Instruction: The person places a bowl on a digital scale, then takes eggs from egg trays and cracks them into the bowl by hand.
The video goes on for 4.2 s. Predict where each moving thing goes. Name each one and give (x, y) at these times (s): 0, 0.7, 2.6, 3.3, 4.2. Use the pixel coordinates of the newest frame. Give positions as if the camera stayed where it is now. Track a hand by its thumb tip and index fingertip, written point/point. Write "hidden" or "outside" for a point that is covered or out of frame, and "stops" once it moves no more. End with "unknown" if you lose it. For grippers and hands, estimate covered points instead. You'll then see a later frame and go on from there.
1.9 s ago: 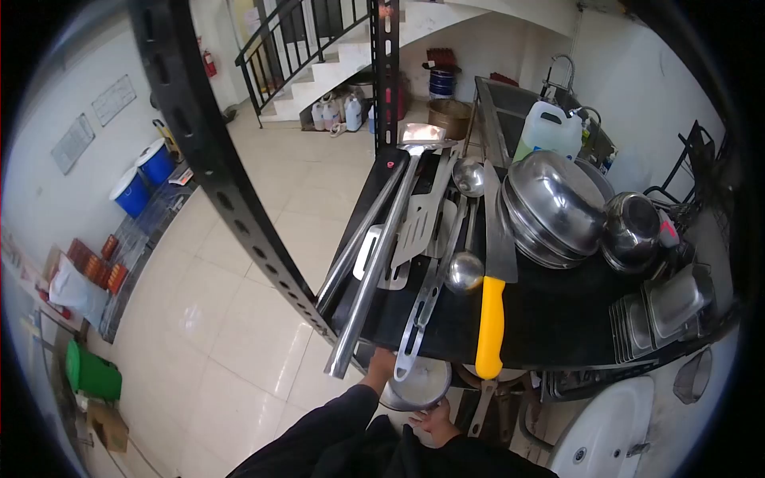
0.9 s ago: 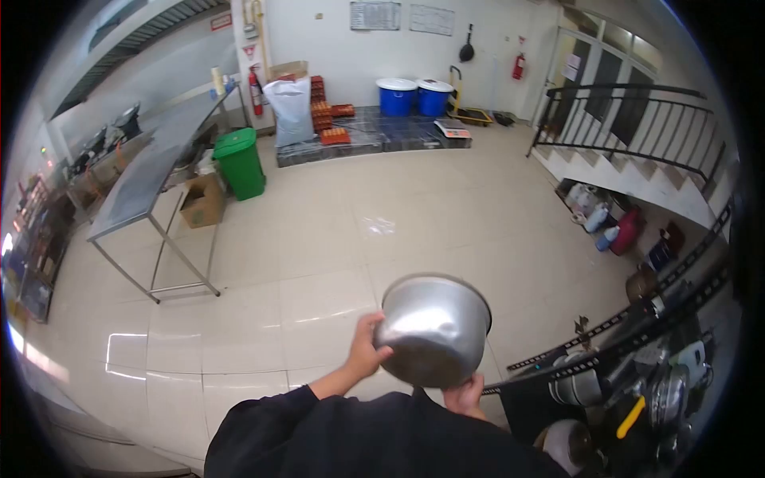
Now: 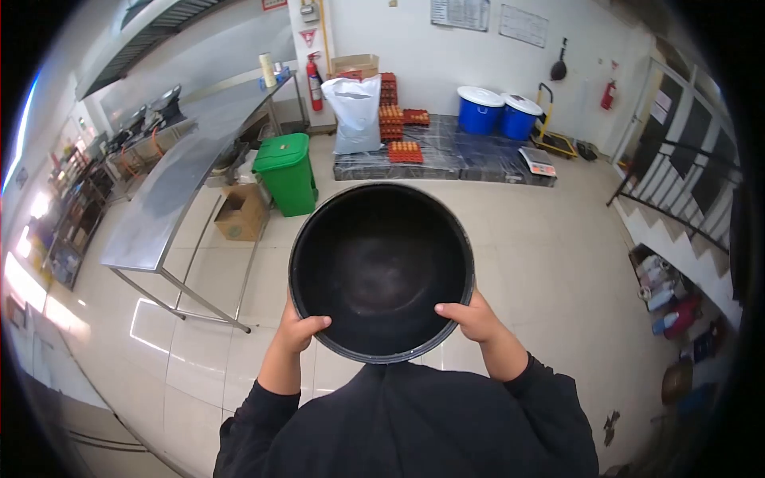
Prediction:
metal bowl with black interior: (381, 271) (412, 218) (423, 110) (414, 127) (435, 159)
open cardboard Indomie box: (354, 68) (354, 68) (355, 64) (358, 57) (396, 55)
left hand: (326, 323)/(314, 270) (351, 183)/(348, 186) (339, 72)/(332, 73) (337, 49)/(336, 54) (379, 31)/(376, 35)
right hand: (439, 310)/(436, 269) (427, 225)/(427, 224) (421, 105)/(422, 109) (404, 127)/(407, 129) (420, 163)/(422, 166)

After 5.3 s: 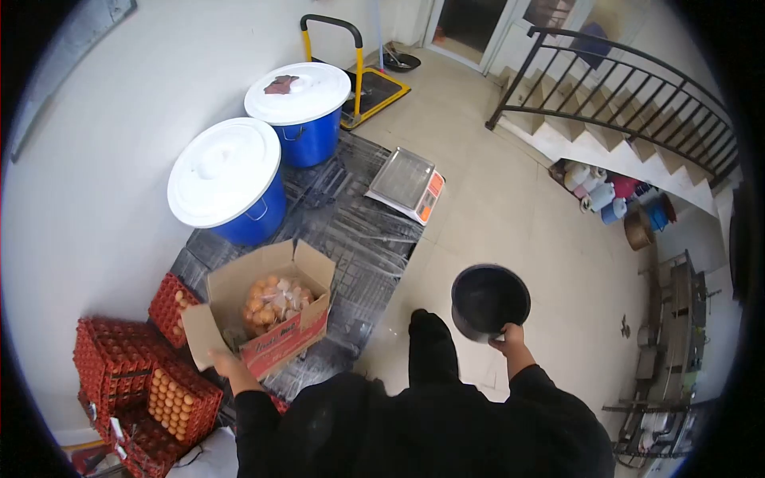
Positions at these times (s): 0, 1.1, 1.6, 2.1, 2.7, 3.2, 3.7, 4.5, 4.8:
metal bowl with black interior: (490, 304) (404, 171) stops
open cardboard Indomie box: (270, 311) (281, 334) (284, 328) (283, 325) (287, 318) (285, 322) (283, 325) (287, 318) (274, 306)
left hand: (207, 351)/(219, 350) (297, 365)/(290, 372) (293, 345)/(286, 352) (293, 346)/(288, 352) (302, 347)/(298, 354) (308, 359)/(305, 364) (310, 367)/(309, 372) (300, 355)/(298, 351) (292, 346)/(290, 341)
right hand: (501, 327)/(503, 321) (410, 185)/(422, 189) (409, 225)/(420, 220) (437, 204)/(444, 196) (439, 182)/(439, 178) (435, 176)/(438, 171) (437, 182)/(439, 178) (435, 173)/(433, 173) (425, 187)/(425, 182)

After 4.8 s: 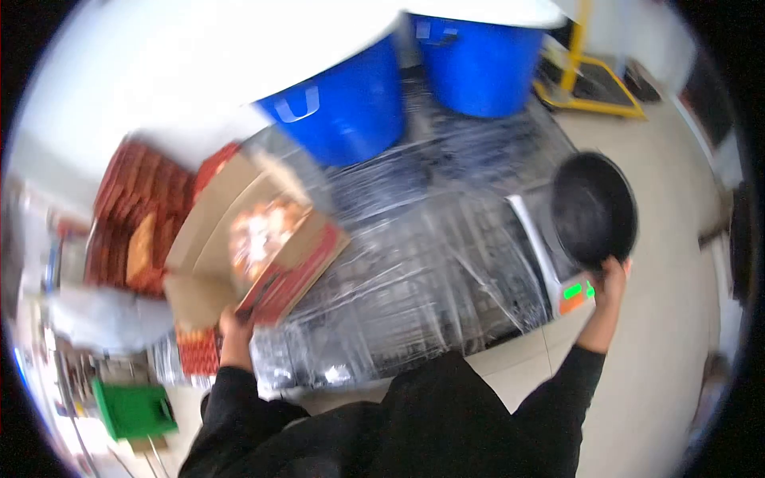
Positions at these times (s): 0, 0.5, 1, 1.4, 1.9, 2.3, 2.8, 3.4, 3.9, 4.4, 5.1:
metal bowl with black interior: (593, 212) (376, 298) (258, 360) (242, 343) (216, 341) (185, 341) (229, 339) (233, 339) (224, 340) stops
open cardboard Indomie box: (261, 245) (260, 228) (265, 220) stops
brown egg: hidden (202, 334) (202, 334) (200, 332) (198, 332) (206, 361) (244, 342) (240, 342) (216, 338) (220, 342) (227, 338)
left hand: (232, 304)/(240, 297) (213, 290)/(218, 289) (181, 352)/(182, 350) (197, 339)/(195, 333) (192, 335)/(188, 330) (190, 360)/(191, 350) (208, 354)/(201, 344) (210, 354)/(207, 345) (196, 352)/(185, 333) (206, 352)/(204, 338) (213, 345)/(213, 333)
right hand: (606, 258)/(611, 248) (421, 326)/(425, 307) (262, 349)/(266, 329) (248, 334)/(250, 326) (220, 334)/(219, 310) (194, 371)/(184, 355) (235, 349)/(226, 336) (231, 352)/(223, 340) (198, 338)/(203, 334) (204, 339)/(210, 341) (213, 334)/(217, 338)

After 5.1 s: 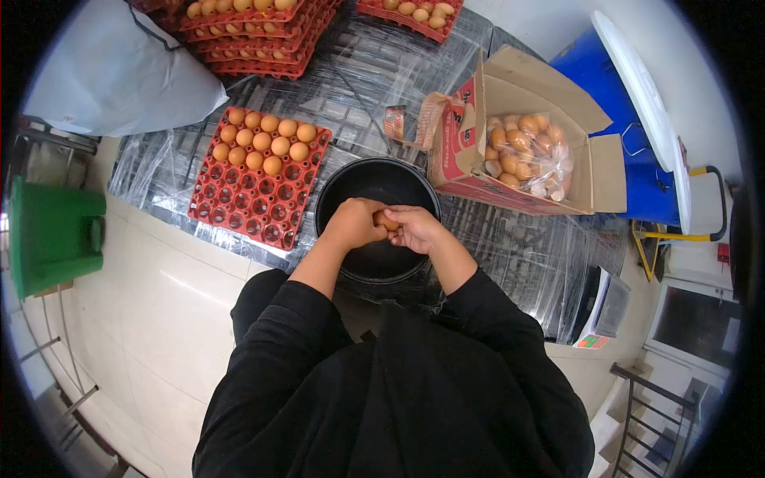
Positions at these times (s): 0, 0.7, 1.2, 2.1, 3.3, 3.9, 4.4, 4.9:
brown egg: (386, 220) (382, 218) (385, 213) (543, 124) hidden hidden hidden hidden
brown egg: (273, 165) (273, 165) (273, 165) (272, 160) (430, 250) (439, 239) (425, 234) (403, 229)
left hand: (383, 228)/(385, 207) (378, 226)/(381, 207) (368, 225)/(377, 206) (290, 166)/(275, 152) (371, 227)/(349, 217) (397, 233)/(382, 208) (415, 264)/(428, 227) (401, 247)/(402, 228)
right hand: (387, 210)/(378, 214) (383, 212)/(374, 209) (385, 221)/(378, 198) (542, 131)/(561, 112) (430, 261)/(435, 241) (434, 251)/(440, 230) (428, 232)/(419, 219) (406, 225)/(394, 224)

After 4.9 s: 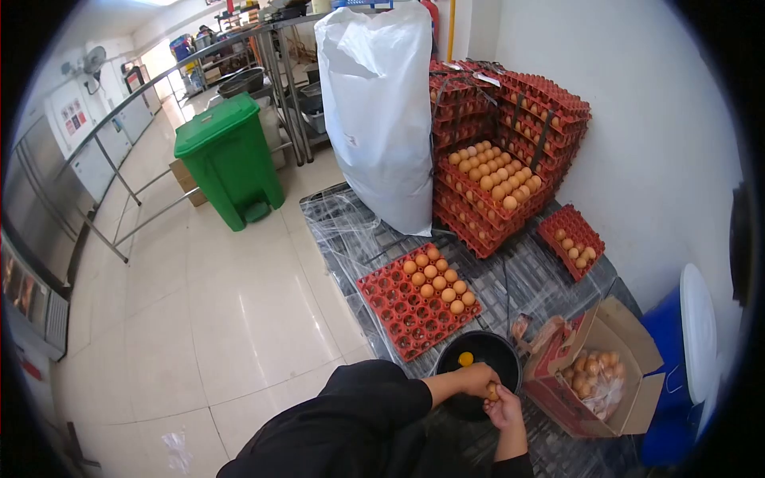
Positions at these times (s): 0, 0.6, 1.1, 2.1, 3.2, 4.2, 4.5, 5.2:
brown egg: (493, 391) (481, 387) (487, 381) (608, 360) hidden hidden hidden hidden
brown egg: (418, 278) (418, 278) (418, 278) (422, 277) (502, 405) (496, 382) (491, 384) (489, 379)
left hand: (491, 395)/(498, 386) (478, 387)/(488, 378) (478, 378)/(490, 373) (431, 289)/(427, 273) (490, 388)/(488, 371) (488, 389)/(501, 375) (485, 391)/(495, 378) (477, 384)/(489, 377)
right hand: (501, 386)/(493, 382) (488, 381)/(482, 378) (480, 385)/(483, 373) (605, 359)/(620, 355) (489, 407)/(506, 392) (500, 378)/(494, 376) (493, 380)/(487, 377) (484, 385)/(490, 374)

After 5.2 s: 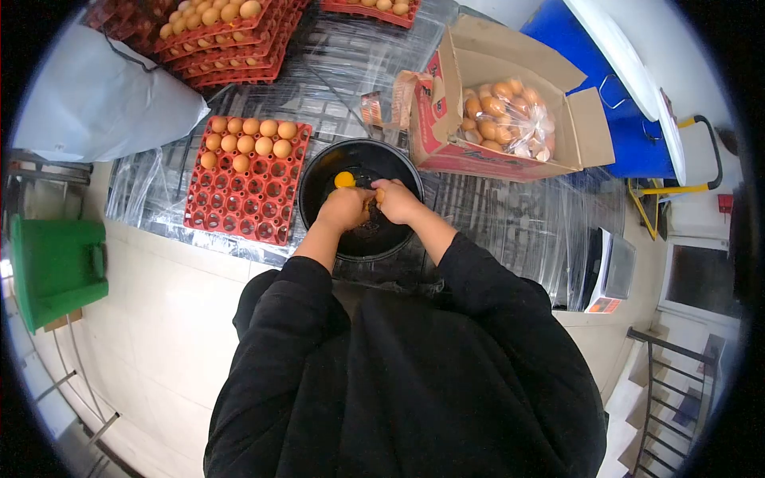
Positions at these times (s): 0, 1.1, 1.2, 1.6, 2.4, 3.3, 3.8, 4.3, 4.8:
brown egg: (374, 198) (467, 71) (467, 71) hidden hidden hidden hidden hidden hidden
brown egg: (240, 164) (241, 160) (242, 152) (386, 220) (418, 205) (374, 204) (375, 197) (373, 185) (509, 91)
left hand: (367, 211)/(374, 193) (249, 164)/(234, 154) (252, 153)/(236, 146) (395, 220)/(380, 203) (354, 196)/(335, 184) (369, 211)/(373, 193) (363, 210)/(366, 195) (368, 193)/(360, 162) (257, 146)/(250, 137)
right hand: (377, 204)/(374, 186) (526, 147)/(538, 137) (496, 163)/(510, 146) (385, 234)/(386, 204) (409, 209)/(413, 191) (372, 196)/(366, 197) (374, 202)/(373, 184) (376, 172)/(370, 166) (513, 90)/(534, 69)

